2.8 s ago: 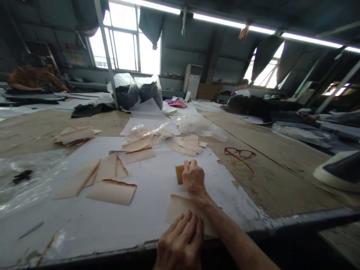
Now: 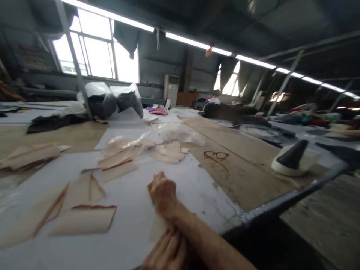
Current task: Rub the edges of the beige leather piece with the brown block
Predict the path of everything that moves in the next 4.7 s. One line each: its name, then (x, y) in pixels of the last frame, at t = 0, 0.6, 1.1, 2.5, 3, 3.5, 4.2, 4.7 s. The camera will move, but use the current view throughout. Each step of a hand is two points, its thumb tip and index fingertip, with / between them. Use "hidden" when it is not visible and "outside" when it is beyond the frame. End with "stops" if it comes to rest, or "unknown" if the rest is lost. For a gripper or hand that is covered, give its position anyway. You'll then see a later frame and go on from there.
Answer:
brown block: (151, 190) (147, 193) (158, 199) (185, 193) (183, 192) (186, 189) (161, 190) (167, 177)
beige leather piece: hidden (161, 228) (167, 226) hidden hidden hidden (156, 215) (155, 216)
right hand: (157, 179)/(157, 182) (150, 177)/(154, 179) (159, 182)/(162, 185) (188, 177)/(186, 184) (187, 176)/(185, 183) (188, 175)/(188, 184) (164, 176)/(167, 179) (168, 165)/(172, 169)

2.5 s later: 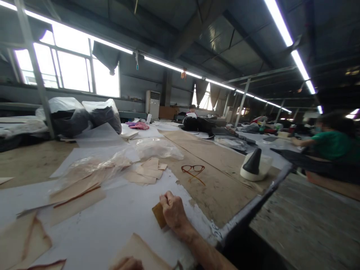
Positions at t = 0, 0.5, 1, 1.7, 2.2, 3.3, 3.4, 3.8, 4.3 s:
brown block: (160, 214) (158, 214) (162, 210) (134, 216) (141, 199) (130, 223) (132, 213) (127, 228) (137, 209)
beige leather piece: hidden hidden hidden (122, 252) (120, 255) (114, 251) (118, 251) (114, 252) (115, 253)
right hand: (163, 195)/(161, 203) (162, 195)/(161, 203) (163, 193)/(163, 203) (137, 198)/(141, 201) (141, 185)/(146, 188) (133, 202)/(138, 205) (135, 194)/(140, 196) (133, 199)/(137, 203) (140, 189)/(144, 192)

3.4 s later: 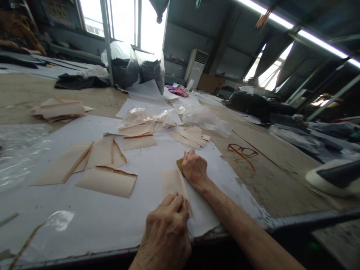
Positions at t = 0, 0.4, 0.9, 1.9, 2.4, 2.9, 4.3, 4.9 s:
brown block: (181, 166) (179, 175) (187, 164) (188, 178) (191, 177) (184, 174) (205, 174) (205, 177)
beige leather piece: (175, 189) (173, 188) (175, 189) (174, 187) (174, 188) (173, 187) (233, 235) (186, 200)
left hand: (179, 215)/(191, 199) (179, 218)/(192, 206) (179, 212)/(191, 203) (186, 211)/(189, 187) (184, 214)/(188, 189) (185, 212)/(187, 189) (220, 208)/(219, 206) (196, 217)/(203, 198)
right hand: (186, 152)/(188, 156) (187, 155)/(188, 161) (194, 149)/(195, 154) (193, 163)/(196, 168) (200, 162)/(202, 168) (193, 159)/(195, 164) (214, 162)/(213, 166) (212, 162)/(212, 166)

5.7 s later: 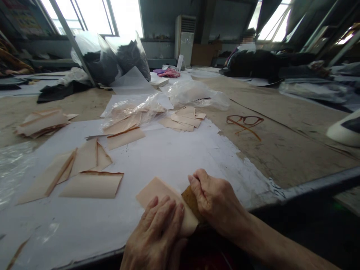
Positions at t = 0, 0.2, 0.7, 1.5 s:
brown block: (192, 201) (184, 193) (182, 192) (173, 172)
left hand: (176, 232)/(183, 209) (175, 229)/(183, 209) (176, 229)/(184, 209) (179, 221)/(184, 206)
right hand: (193, 175)/(195, 184) (185, 169)/(187, 176) (182, 170)/(186, 175) (170, 151)/(174, 157)

